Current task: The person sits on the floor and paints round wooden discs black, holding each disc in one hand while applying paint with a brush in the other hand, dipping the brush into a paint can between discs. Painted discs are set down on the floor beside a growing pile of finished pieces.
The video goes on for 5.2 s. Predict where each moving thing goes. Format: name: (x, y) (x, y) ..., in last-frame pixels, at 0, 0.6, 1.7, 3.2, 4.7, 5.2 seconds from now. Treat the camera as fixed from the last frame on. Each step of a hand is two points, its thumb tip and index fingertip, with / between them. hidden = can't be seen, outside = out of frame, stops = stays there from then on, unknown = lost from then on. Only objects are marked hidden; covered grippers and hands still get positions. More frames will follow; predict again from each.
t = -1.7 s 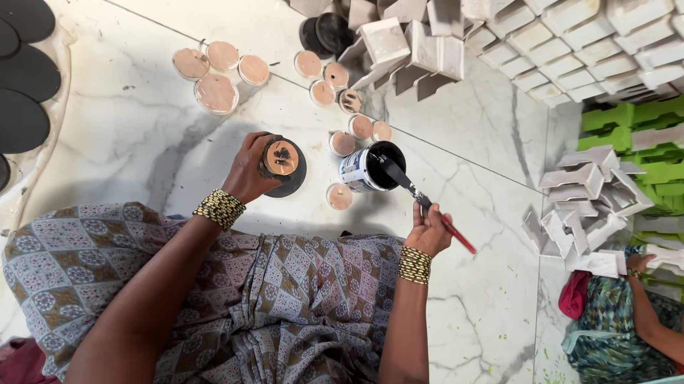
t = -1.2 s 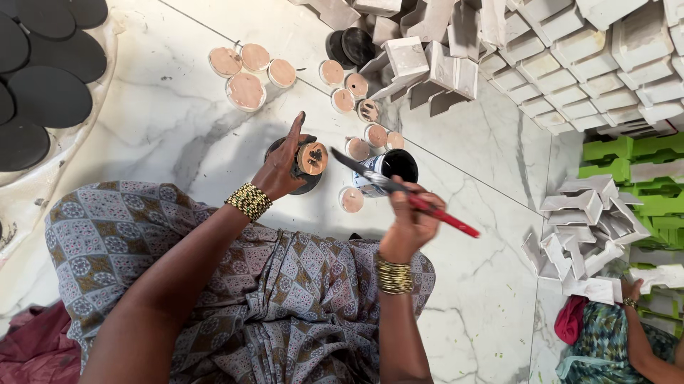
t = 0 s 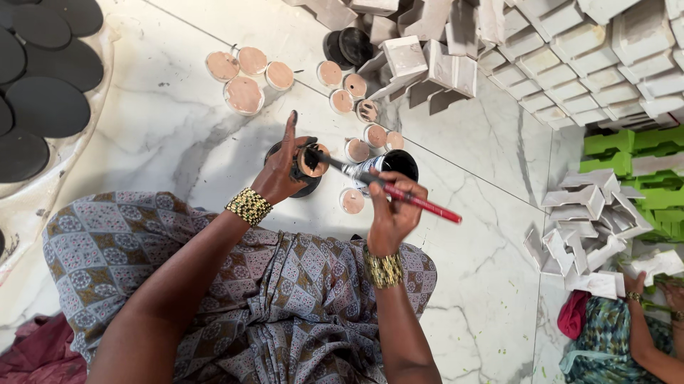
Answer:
red-handled paintbrush: (387, 186) (390, 194) (386, 199) (390, 201) (393, 193) (395, 197)
left hand: (318, 175)/(286, 112) (313, 173)/(284, 108) (309, 176)/(301, 132) (307, 175)/(306, 132) stops

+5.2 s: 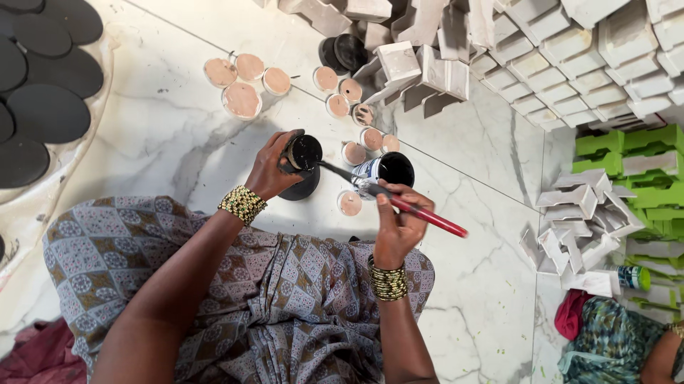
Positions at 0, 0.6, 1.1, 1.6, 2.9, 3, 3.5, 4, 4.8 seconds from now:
red-handled paintbrush: (391, 198) (395, 200) (393, 193) (415, 202) (435, 217) (430, 216) (406, 197) (396, 210) (398, 192)
partly black round wooden disc piece: (303, 153) (303, 151) (307, 159) (301, 154) (286, 170) (292, 166) (305, 159) (311, 154) (310, 153)
left hand: (304, 176)/(301, 132) (304, 173)/(299, 130) (308, 181)/(303, 141) (305, 180)/(298, 139) (289, 192)/(282, 149) (292, 191)/(287, 145) (299, 184)/(305, 137) (306, 179)/(307, 134) (308, 177)/(312, 130)
right hand: (379, 195)/(404, 194) (381, 196)/(405, 196) (380, 193)/(404, 195) (411, 206)/(434, 205) (430, 216)/(446, 221) (438, 219)/(449, 225) (394, 197)/(418, 197) (381, 210)/(407, 208) (380, 189)/(406, 187)

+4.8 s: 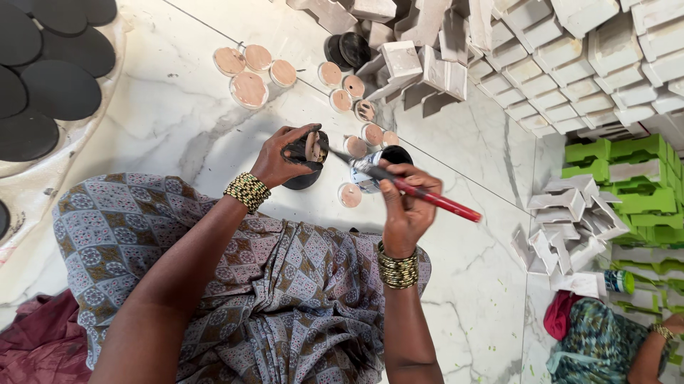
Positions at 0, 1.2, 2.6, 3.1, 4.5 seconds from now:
red-handled paintbrush: (401, 185) (401, 198) stops
partly black round wooden disc piece: (313, 147) (314, 149) (303, 150) (298, 151) (291, 157)
left hand: (310, 171)/(316, 125) (308, 174)/(316, 129) (302, 174)/(296, 136) (299, 175)/(296, 135) (291, 181)/(291, 141)
right hand: (383, 182)/(408, 180) (388, 195)/(414, 193) (387, 193)/(412, 194) (389, 199)/(415, 199) (389, 190)/(403, 189)

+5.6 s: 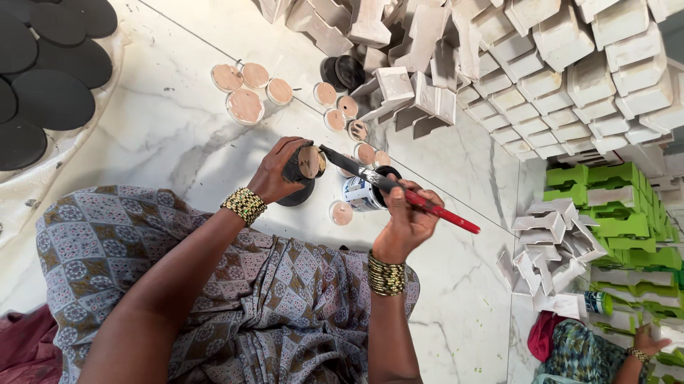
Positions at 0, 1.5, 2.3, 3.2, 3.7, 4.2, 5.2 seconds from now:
red-handled paintbrush: (399, 190) (383, 209) (368, 194) (340, 217) (345, 230) (357, 230) (363, 221)
left hand: (302, 186)/(308, 143) (301, 181)/(296, 138) (302, 188)/(304, 147) (299, 186)/(302, 145) (296, 190)/(298, 150) (295, 189)/(298, 152) (293, 195)/(299, 155)
right hand: (397, 191)/(421, 190) (372, 207)/(397, 205) (354, 192)/(368, 193) (330, 217)/(336, 220) (333, 228)/(340, 229) (344, 225)/(353, 230) (350, 218)/(366, 217)

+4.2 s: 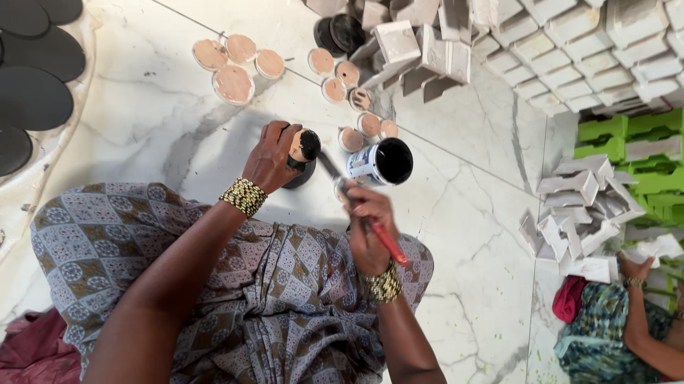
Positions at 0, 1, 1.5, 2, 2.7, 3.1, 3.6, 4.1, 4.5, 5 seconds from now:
red-handled paintbrush: (361, 207) (368, 197) (382, 197) (373, 210) (383, 181) (387, 183) (386, 184) (384, 189) (391, 162) (381, 177)
left hand: (299, 166)/(297, 126) (297, 173)/(298, 130) (295, 161)/(292, 125) (297, 152)/(289, 125) (304, 168)/(288, 108) (308, 175)/(293, 109) (309, 171)/(287, 105) (310, 169)/(285, 103) (311, 170)/(291, 106) (306, 162)/(275, 100)
right hand: (348, 203)/(356, 207) (354, 195)/(370, 193) (370, 197)/(393, 198) (361, 213)/(380, 213) (370, 181)/(395, 181) (371, 179)/(396, 180) (370, 177)/(397, 177) (365, 185)/(390, 181) (371, 156)/(402, 152) (363, 174)/(389, 171)

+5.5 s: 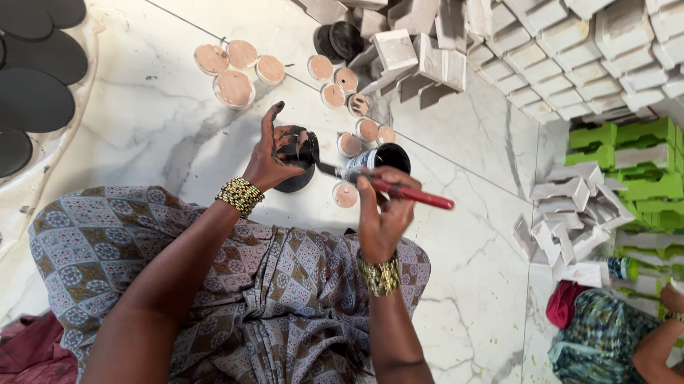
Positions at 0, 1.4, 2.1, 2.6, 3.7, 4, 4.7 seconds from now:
red-handled paintbrush: (382, 185) (394, 184) (393, 182) (406, 188) (403, 187) (387, 197) (441, 206)
partly black round wooden disc piece: (301, 146) (300, 146) (306, 152) (295, 141) (300, 153) (300, 152) (289, 158)
left hand: (306, 168)/(279, 104) (300, 167)/(283, 109) (305, 175)/(298, 118) (298, 157)/(293, 119) (303, 177)/(289, 111) (304, 175)/(282, 106) (289, 188)/(273, 118)
right hand: (363, 180)/(387, 175) (377, 182)/(404, 183) (374, 173)/(400, 169) (390, 183)/(419, 181) (393, 184)/(423, 184) (373, 191)/(400, 188) (434, 201)/(459, 208)

